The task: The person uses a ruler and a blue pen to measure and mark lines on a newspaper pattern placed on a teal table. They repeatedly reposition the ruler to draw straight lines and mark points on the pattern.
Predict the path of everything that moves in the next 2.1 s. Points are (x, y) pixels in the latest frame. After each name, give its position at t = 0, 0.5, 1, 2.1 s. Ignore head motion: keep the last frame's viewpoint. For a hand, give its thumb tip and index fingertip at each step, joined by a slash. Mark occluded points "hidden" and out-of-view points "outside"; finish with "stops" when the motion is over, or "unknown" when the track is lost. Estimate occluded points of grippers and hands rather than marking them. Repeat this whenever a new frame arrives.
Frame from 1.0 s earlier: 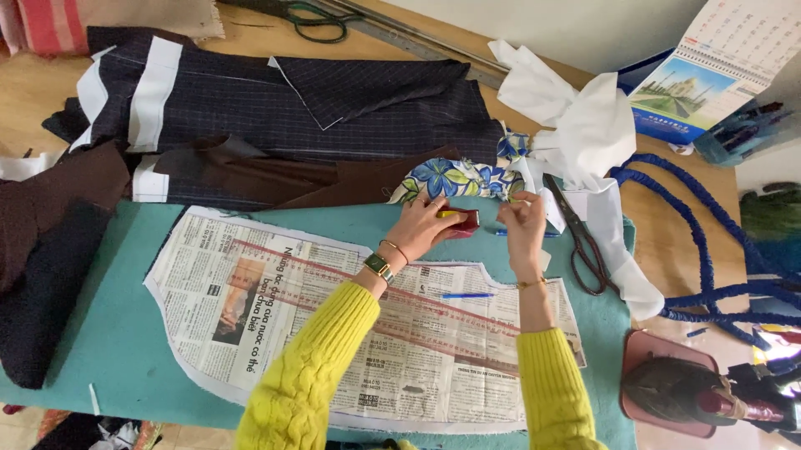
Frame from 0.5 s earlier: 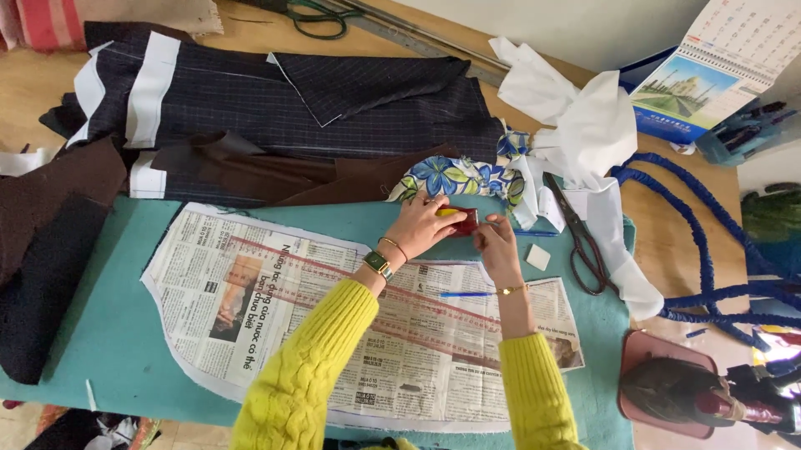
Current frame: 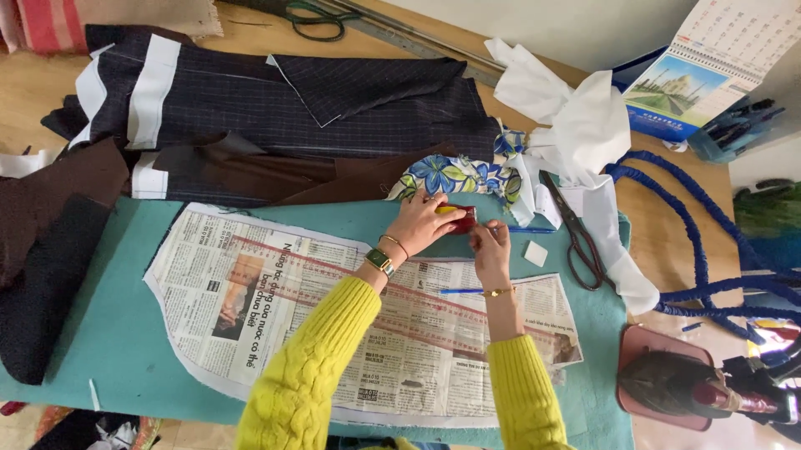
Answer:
strip of clear adhesive tape: (477, 221) (480, 223) (482, 224) (495, 241)
right hand: (476, 227)/(489, 224) (482, 233)/(498, 236) (484, 235)/(502, 241) (501, 241)/(510, 244)

